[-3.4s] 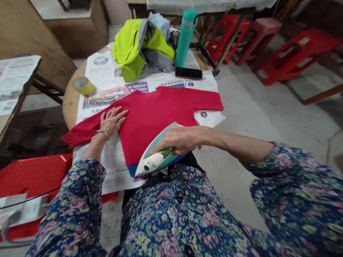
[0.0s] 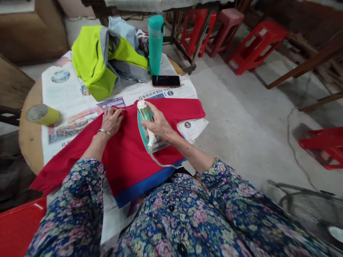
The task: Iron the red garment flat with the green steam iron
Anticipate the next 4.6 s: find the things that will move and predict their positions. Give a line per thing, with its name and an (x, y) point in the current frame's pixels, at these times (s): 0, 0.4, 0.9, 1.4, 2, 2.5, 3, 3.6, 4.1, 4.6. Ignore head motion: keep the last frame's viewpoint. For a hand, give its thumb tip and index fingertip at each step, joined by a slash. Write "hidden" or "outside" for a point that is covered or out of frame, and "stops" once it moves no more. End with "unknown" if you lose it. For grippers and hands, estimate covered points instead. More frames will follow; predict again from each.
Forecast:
green and white steam iron: (148, 126) (152, 151) (149, 170) (183, 157) (177, 152) (172, 143) (180, 148) (132, 172) (159, 162) (183, 132)
red sweatshirt with blue hem: (139, 146) (139, 146) (139, 146) (139, 146) (140, 141) (137, 135) stops
left hand: (121, 116)/(124, 112) (120, 116)/(122, 109) (119, 115)/(120, 108) (133, 111)/(127, 104) (131, 105)/(125, 106) (139, 108)/(137, 99) (148, 162)/(148, 144) (107, 187)/(101, 172) (108, 184)/(103, 173) (146, 160)/(145, 148)
right hand: (139, 123)/(142, 102) (142, 162)/(134, 135) (161, 187)/(135, 172) (191, 165)/(175, 143) (182, 158)/(168, 136) (171, 143)/(165, 127) (180, 150)/(175, 132) (117, 191)/(111, 167) (154, 166)/(146, 147) (180, 129)/(176, 113)

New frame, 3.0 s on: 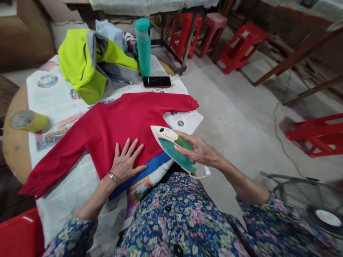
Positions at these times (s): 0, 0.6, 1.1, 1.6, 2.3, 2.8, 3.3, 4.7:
green and white steam iron: (174, 146) (127, 173) (154, 162) (176, 130) (171, 125) (164, 125) (162, 125) (176, 110)
red sweatshirt with blue hem: (126, 136) (126, 136) (126, 136) (126, 136) (126, 136) (131, 140) (133, 136) (133, 136)
left hand: (144, 163)/(143, 145) (103, 192)/(96, 177) (104, 189)/(98, 178) (142, 161)/(140, 149) (127, 126)/(126, 126) (99, 102)/(100, 104) (124, 114)/(120, 103) (140, 123)/(135, 111)
right hand: (174, 148)/(168, 131) (112, 194)/(105, 170) (149, 166)/(140, 148) (172, 128)/(168, 113) (166, 118)/(166, 108) (160, 120)/(157, 109) (158, 120)/(158, 108) (171, 98)/(170, 95)

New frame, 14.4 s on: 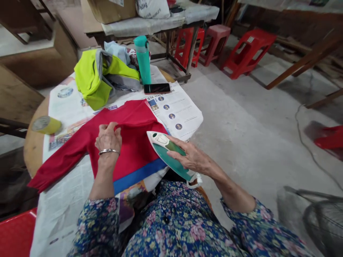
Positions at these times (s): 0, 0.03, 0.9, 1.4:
green and white steam iron: (171, 153) (172, 153) (170, 152) (165, 125)
left hand: (118, 129)/(118, 124) (118, 124)/(118, 119) (145, 133)/(149, 127) (159, 145)/(152, 129)
right hand: (166, 152)/(159, 136) (165, 152)/(159, 137) (169, 147)/(165, 133) (157, 115)/(156, 115)

